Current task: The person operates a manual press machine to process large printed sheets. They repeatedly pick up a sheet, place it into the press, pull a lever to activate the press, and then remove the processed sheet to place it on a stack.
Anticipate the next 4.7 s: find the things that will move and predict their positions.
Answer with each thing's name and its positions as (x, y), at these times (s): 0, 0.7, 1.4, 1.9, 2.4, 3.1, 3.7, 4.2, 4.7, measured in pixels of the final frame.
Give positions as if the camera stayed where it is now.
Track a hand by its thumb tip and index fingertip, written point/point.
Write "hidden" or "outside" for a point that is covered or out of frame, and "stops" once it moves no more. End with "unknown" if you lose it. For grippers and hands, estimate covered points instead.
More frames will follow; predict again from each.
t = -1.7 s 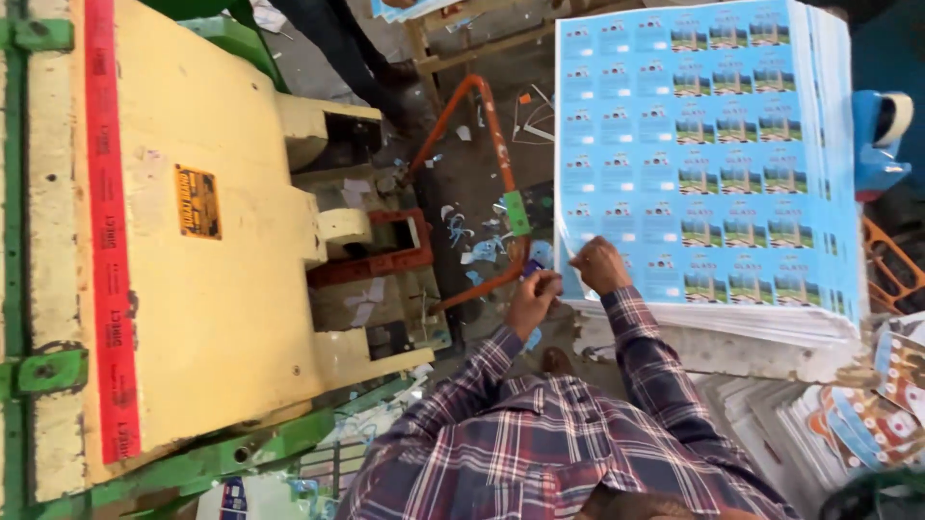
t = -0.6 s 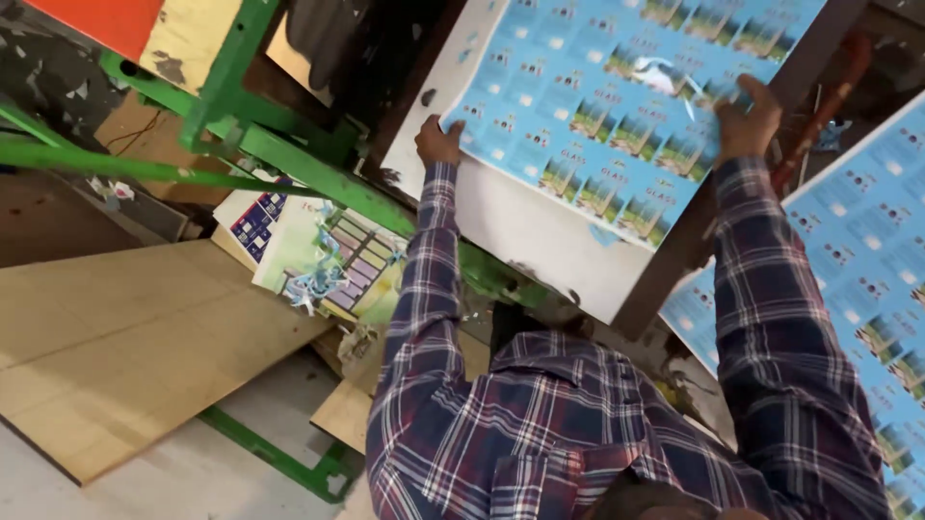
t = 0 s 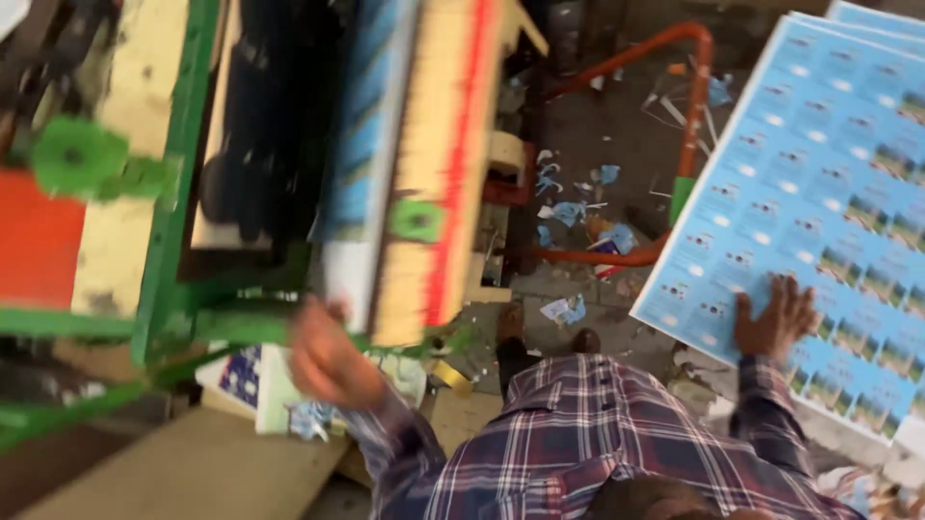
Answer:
blue printed sheet: (802, 231) (849, 273) (812, 224) (464, 159) (330, 173) (330, 173) (330, 173) hidden hidden
blue printed sheet: hidden hidden hidden (568, 275) (568, 275) (841, 243) (724, 268) (433, 147) (344, 141)
left hand: (338, 303)/(334, 279) (664, 318)/(664, 287) (651, 276)/(652, 261) (329, 211)/(328, 200) (242, 258)/(244, 241) (654, 309)/(660, 303) (593, 285)/(603, 244) (320, 214)/(305, 215) (263, 260)/(255, 246)
right hand: (737, 296)/(776, 277) (765, 332)/(810, 323) (751, 315)/(766, 304) (546, 133)/(550, 100) (467, 231)/(460, 215) (657, 280)/(687, 263) (883, 320)/(899, 280) (512, 134)/(510, 105) (681, 272)/(687, 250)

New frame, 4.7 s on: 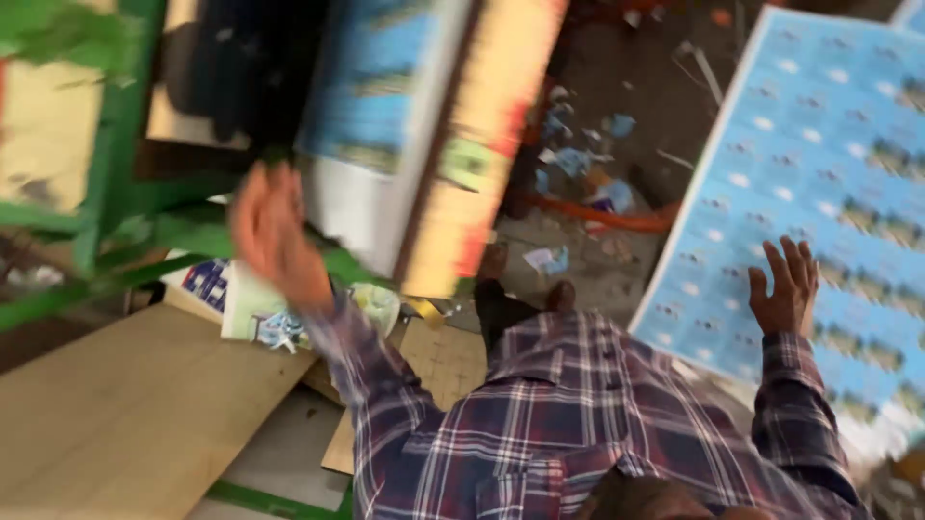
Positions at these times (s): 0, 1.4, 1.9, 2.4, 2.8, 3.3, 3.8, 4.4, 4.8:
blue printed sheet: (802, 217) (707, 169) (506, 112) (404, 106) (404, 106) (404, 106) (404, 106) hidden hidden
blue printed sheet: hidden (882, 223) (882, 223) (882, 223) outside outside (682, 146) (499, 110) (395, 107)
left hand: (296, 211)/(285, 193) (493, 207)/(503, 192) (372, 149)/(348, 150) (302, 221)/(284, 198) (681, 258)/(685, 255) outside (474, 185)/(463, 126) (353, 153)/(336, 152) (343, 195)/(322, 174)
right hand: (749, 269)/(762, 246) (814, 240)/(813, 203) (617, 77)/(625, 47) (729, 251)/(770, 229) (732, 282)/(752, 270) outside (849, 222)/(852, 170) (624, 96)/(632, 64) (718, 256)/(796, 238)

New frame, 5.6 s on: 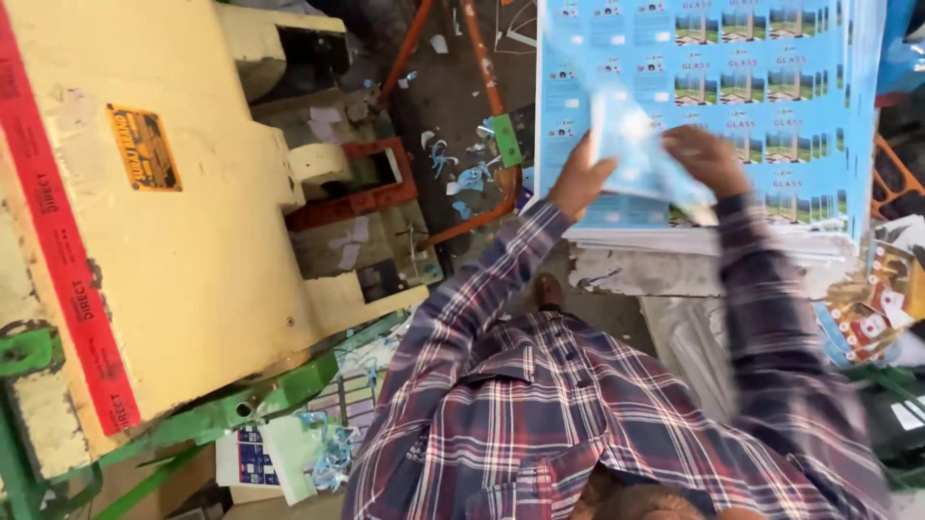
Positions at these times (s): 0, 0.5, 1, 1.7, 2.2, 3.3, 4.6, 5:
blue printed sheet: (665, 101) (504, 155) (339, 163) hidden hidden (436, 31) hidden hidden
blue printed sheet: hidden (712, 124) (712, 124) (712, 124) (702, 101) (375, 126) hidden hidden
blue printed sheet: hidden hidden hidden hidden hidden (590, 183) (725, 50) (598, 111)
left hand: (624, 157)/(620, 127) (352, 307)/(354, 278) (235, 261)/(220, 268) (213, 384)/(227, 363) (555, 212)/(567, 207) (235, 264)/(227, 269) (574, 197)/(573, 183) (459, 187)/(468, 143)
right hand: (666, 143)/(664, 134) (643, 222)/(644, 185) (383, 144)/(366, 114) (557, 205)/(602, 164) (572, 190)/(580, 172) (374, 127)/(363, 96) (587, 175)/(587, 153) (699, 192)/(710, 160)

